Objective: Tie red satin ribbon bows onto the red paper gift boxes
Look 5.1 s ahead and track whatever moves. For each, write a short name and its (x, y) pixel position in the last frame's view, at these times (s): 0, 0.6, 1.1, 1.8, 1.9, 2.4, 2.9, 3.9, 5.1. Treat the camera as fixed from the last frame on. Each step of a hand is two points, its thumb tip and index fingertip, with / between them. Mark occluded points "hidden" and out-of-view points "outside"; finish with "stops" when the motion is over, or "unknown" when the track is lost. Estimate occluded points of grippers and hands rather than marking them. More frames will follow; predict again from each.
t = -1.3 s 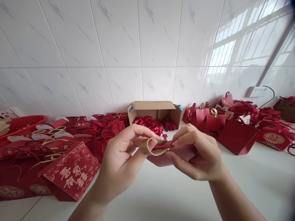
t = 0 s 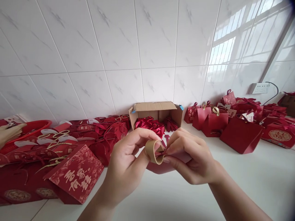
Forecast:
plain red paper gift box: (168, 163) (170, 160) (168, 161) (163, 140) (162, 140) (159, 141) (161, 146) (160, 156) (224, 134)
gold handle strap: (153, 152) (154, 150) (154, 151) (169, 170) (169, 171) (164, 162) (160, 149) (152, 136) (228, 117)
left hand: (158, 143)/(159, 144) (162, 151)/(162, 141) (161, 149)/(154, 138) (157, 157)/(149, 126) (157, 158)/(149, 127) (159, 156)/(151, 127) (152, 146)/(153, 132) (153, 139)/(149, 129) (117, 130)/(106, 117)
right hand: (168, 156)/(171, 161) (174, 152)/(177, 155) (171, 155)/(174, 162) (178, 145)/(178, 155) (178, 145)/(178, 156) (181, 144)/(181, 157) (170, 142)/(173, 148) (164, 143)/(176, 141) (278, 104)/(282, 102)

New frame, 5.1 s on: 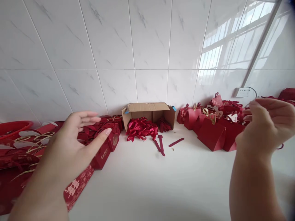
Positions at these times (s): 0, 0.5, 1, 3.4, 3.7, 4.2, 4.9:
red floral gift box with gold characters: (77, 185) (107, 172) (127, 162) (107, 143) (134, 148) (136, 136) (136, 136)
dark red handle strap: (157, 145) (157, 145) hidden (157, 150) (156, 151) (169, 145) (159, 156)

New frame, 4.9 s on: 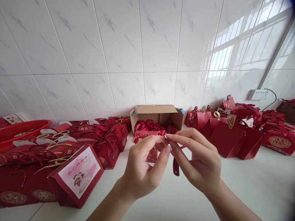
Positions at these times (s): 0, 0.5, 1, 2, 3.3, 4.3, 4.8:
red floral gift box with gold characters: (147, 146) (147, 146) (147, 146) (147, 146) (166, 161) (171, 146) (177, 156)
dark red handle strap: (175, 162) (167, 162) (168, 156) (176, 141) hidden (185, 168) (151, 141)
left hand: (169, 150)/(172, 148) (164, 147)/(170, 154) (167, 147)/(170, 154) (140, 136)/(136, 124) (157, 147)/(159, 146) (178, 154)/(152, 124) (147, 142)/(143, 144)
right hand: (176, 143)/(165, 137) (180, 143)/(170, 129) (172, 157)/(171, 153) (174, 129)/(174, 127) (173, 149)/(170, 146) (176, 136)/(187, 138) (176, 145)/(184, 143)

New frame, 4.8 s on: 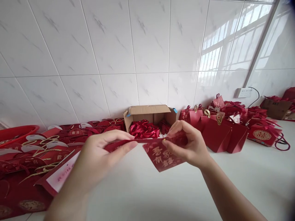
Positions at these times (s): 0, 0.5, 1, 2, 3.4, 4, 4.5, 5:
red floral gift box with gold characters: (165, 153) (157, 162) (159, 163) (161, 159) (192, 135) (193, 130) stops
dark red handle strap: (141, 141) (138, 148) (138, 157) (139, 165) (197, 111) (194, 116) stops
dark red handle strap: (164, 146) (164, 146) (164, 146) (164, 146) (164, 146) (164, 146) (162, 146) (153, 153)
left hand: (137, 142)/(134, 144) (143, 139)/(140, 121) (150, 150)/(155, 150) (151, 156)/(159, 156) (138, 132)/(129, 119) (125, 129)/(119, 119) (137, 132)/(137, 131) (155, 144)/(157, 141)
right hand: (165, 143)/(172, 141) (161, 163)/(166, 163) (165, 163)/(170, 162) (165, 160)/(172, 159) (191, 119)/(194, 117) (175, 150)/(178, 148) (163, 141)/(161, 138) (159, 148)/(158, 143)

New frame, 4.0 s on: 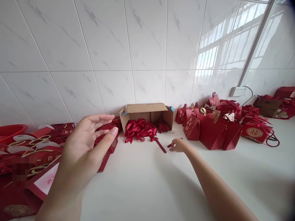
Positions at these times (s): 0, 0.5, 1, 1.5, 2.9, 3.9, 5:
red gift box with pink wedding picture: (46, 183) (46, 183) (46, 183) (46, 183) (46, 183) (46, 183) (61, 186)
dark red handle strap: (160, 145) (159, 146) (157, 151) (156, 151) (154, 132) (146, 137) (174, 126)
red satin ribbon bow: hidden hidden hidden hidden (140, 138) (151, 133) (193, 112)
left hand: (118, 129)/(113, 118) (133, 132)/(132, 130) (150, 144)/(153, 140) (150, 142)/(152, 145) (141, 134)/(144, 143) (148, 143)/(151, 135) (55, 176)/(35, 167)
right hand: (172, 149)/(175, 147) (160, 140)/(157, 137) (154, 148)/(154, 143) (152, 151)/(153, 146) (157, 134)/(159, 135) (152, 144)/(153, 141) (192, 117)/(199, 112)

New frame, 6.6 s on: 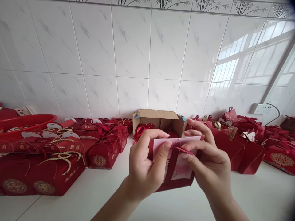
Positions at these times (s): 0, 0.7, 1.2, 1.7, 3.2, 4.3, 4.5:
red gift box with pink wedding picture: (174, 163) (172, 169) (176, 165) (176, 157) (178, 171) (184, 162) (187, 162)
dark red handle strap: (171, 167) (172, 171) (178, 160) (163, 140) (154, 176) (161, 155) (162, 154)
red satin ribbon bow: (183, 150) (183, 154) (181, 143) (181, 138) (173, 162) (178, 160) (179, 160)
left hand: (167, 142)/(167, 138) (167, 146)/(169, 147) (179, 161)/(174, 137) (158, 143)/(153, 138) (166, 153)/(172, 154) (170, 158)/(168, 132) (169, 158)/(163, 126)
right hand: (180, 150)/(181, 153) (180, 154)/(182, 156) (182, 145)/(191, 139) (182, 140)/(190, 137) (177, 165)/(182, 163) (179, 159)/(189, 166) (180, 159)/(188, 165)

